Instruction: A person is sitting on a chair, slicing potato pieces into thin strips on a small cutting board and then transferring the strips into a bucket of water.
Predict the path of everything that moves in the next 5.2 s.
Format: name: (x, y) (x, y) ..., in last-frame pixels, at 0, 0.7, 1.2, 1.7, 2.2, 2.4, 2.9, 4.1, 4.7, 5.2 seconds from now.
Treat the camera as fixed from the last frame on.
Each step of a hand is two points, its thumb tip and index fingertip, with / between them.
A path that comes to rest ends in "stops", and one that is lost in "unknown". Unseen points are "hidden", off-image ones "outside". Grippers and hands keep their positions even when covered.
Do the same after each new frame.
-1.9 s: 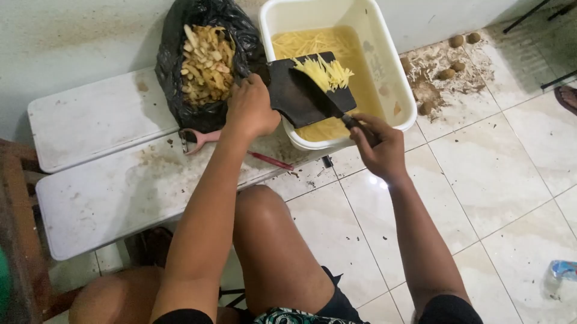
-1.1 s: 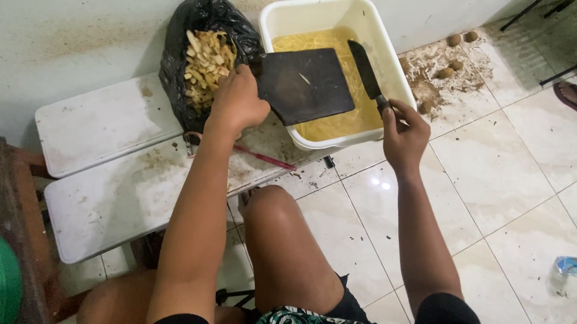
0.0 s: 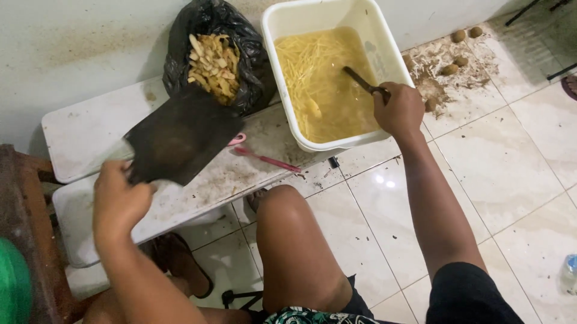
small black cutting board: (183, 137) (143, 176) (148, 172) (151, 172) (149, 170) (148, 170) (149, 167) (170, 182) (167, 175) (173, 173)
kitchen knife with dark handle: (365, 84) (351, 73) (343, 66) (344, 78) (357, 69) (347, 64) (317, 70) (305, 61) (144, 158) (183, 194)
peeled potato piece: (313, 108) (313, 108) (313, 108) (313, 108) (313, 108) (313, 108) hidden (297, 97) (166, 178) (167, 181)
left hand: (153, 186)/(134, 166) (110, 227)/(101, 214) (116, 219)/(108, 204) (121, 210)/(113, 201) (124, 205)/(111, 200) (134, 200)/(116, 194) (161, 205)/(109, 168) (145, 197)/(130, 185) (157, 192)/(151, 184) (160, 184)/(159, 178)
right hand: (378, 93)/(376, 93) (365, 84)/(364, 79) (357, 77)/(357, 72) (359, 88)/(357, 83) (375, 84)/(376, 81) (371, 84)/(367, 82) (318, 106)/(322, 102) (295, 102)/(308, 95) (169, 184)/(178, 182) (201, 215)/(202, 197)

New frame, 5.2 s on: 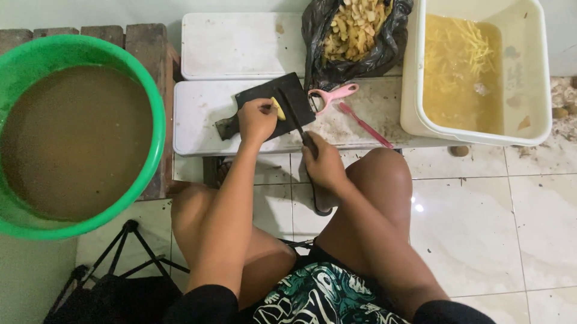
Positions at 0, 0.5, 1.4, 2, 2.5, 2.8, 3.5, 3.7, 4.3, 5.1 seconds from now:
right hand: (305, 147)/(308, 132) (299, 149)/(297, 132) (300, 152)/(298, 132) (300, 152)/(298, 132) (297, 149)/(294, 131) (298, 154)/(296, 135) (298, 154)/(296, 134) (298, 154)/(295, 135) (297, 153)/(295, 133) (302, 157)/(299, 139)

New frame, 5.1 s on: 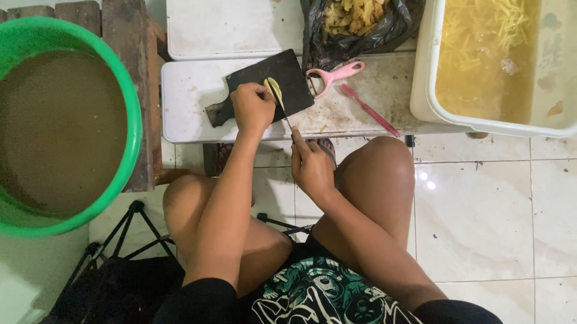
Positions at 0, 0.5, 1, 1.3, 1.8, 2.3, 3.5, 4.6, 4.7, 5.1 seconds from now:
thin yellow potato slice: hidden hidden hidden hidden hidden hidden (286, 90) (266, 85) stops

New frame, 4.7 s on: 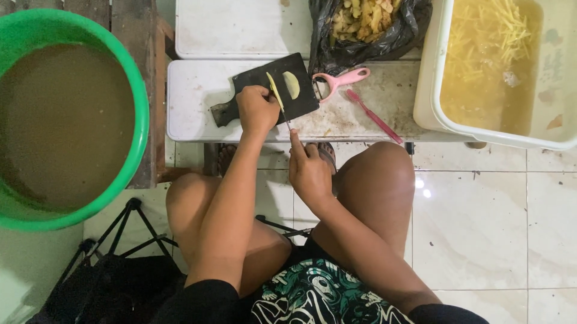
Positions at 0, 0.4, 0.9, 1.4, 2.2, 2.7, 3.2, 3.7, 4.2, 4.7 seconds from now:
kitchen knife with dark handle: (285, 115) (285, 114) (285, 111) (298, 119) (286, 119) (284, 116) (284, 112) (290, 127) (297, 117) (294, 112)
thin yellow potato slice: (273, 86) (273, 86) (274, 85) (286, 74) stops
left hand: (270, 100)/(269, 96) (269, 101)/(266, 97) (271, 99)/(271, 95) (271, 99)/(271, 95) (269, 101)/(266, 97) (269, 101)/(266, 97) (270, 98)/(269, 95) (271, 99)/(271, 95) (274, 92)/(268, 86) (282, 90)/(270, 80)
right hand: (294, 153)/(292, 132) (292, 152)/(292, 130) (292, 146)/(291, 125) (307, 154)/(306, 135) (295, 153)/(293, 133) (293, 152)/(291, 130) (291, 147)/(289, 126) (302, 159)/(299, 141) (309, 152)/(304, 133) (305, 149)/(300, 130)

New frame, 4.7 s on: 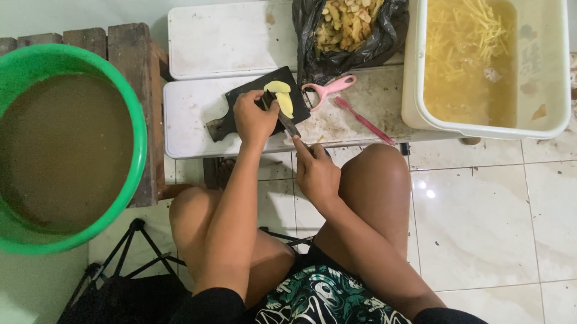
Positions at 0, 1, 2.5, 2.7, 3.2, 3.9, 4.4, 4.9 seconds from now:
kitchen knife with dark handle: (287, 121) (286, 121) (269, 135) (269, 136) (268, 134) (276, 135) stops
peeled potato piece: (265, 104) (254, 105) (260, 124) (260, 123) (259, 124) (256, 120) (254, 119) hidden
left hand: (274, 102)/(261, 94) (251, 109)/(250, 110) (254, 120)/(254, 118) (254, 119)/(252, 117) (254, 118)/(251, 116) (244, 121)/(247, 122) (252, 113)/(254, 109) (259, 111)/(264, 101)
right hand: (300, 156)/(293, 139) (298, 147)/(294, 132) (280, 166)/(277, 146) (280, 167)/(276, 148) (279, 167)/(274, 147) (288, 169)/(284, 150) (290, 162)/(283, 143) (288, 162)/(282, 143)

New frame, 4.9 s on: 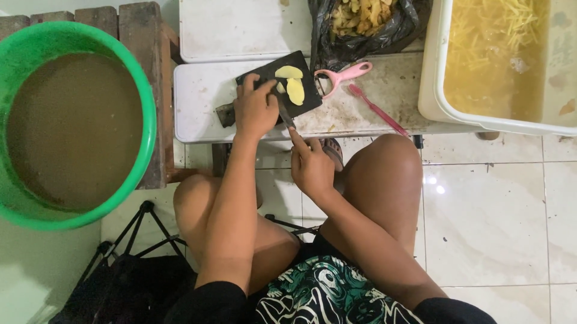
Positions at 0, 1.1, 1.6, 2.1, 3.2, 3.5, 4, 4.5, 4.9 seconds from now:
kitchen knife with dark handle: (286, 116) (272, 121) (273, 124) (273, 125) (282, 135) (289, 130) (281, 122) (273, 124) (273, 125)
left hand: (268, 95)/(274, 85) (259, 111)/(258, 104) (257, 107)/(254, 115) (260, 107)/(256, 112) (258, 109)/(260, 109) (257, 111)/(259, 111) (259, 109)/(259, 110) (259, 108)/(257, 111) (258, 108)/(254, 116)
right hand: (297, 149)/(291, 129) (285, 153)/(281, 132) (284, 155)/(279, 136) (283, 156)/(279, 135) (300, 170)/(294, 151) (303, 162)/(298, 144) (296, 154)/(290, 136) (288, 158)/(282, 138) (285, 158)/(280, 138)

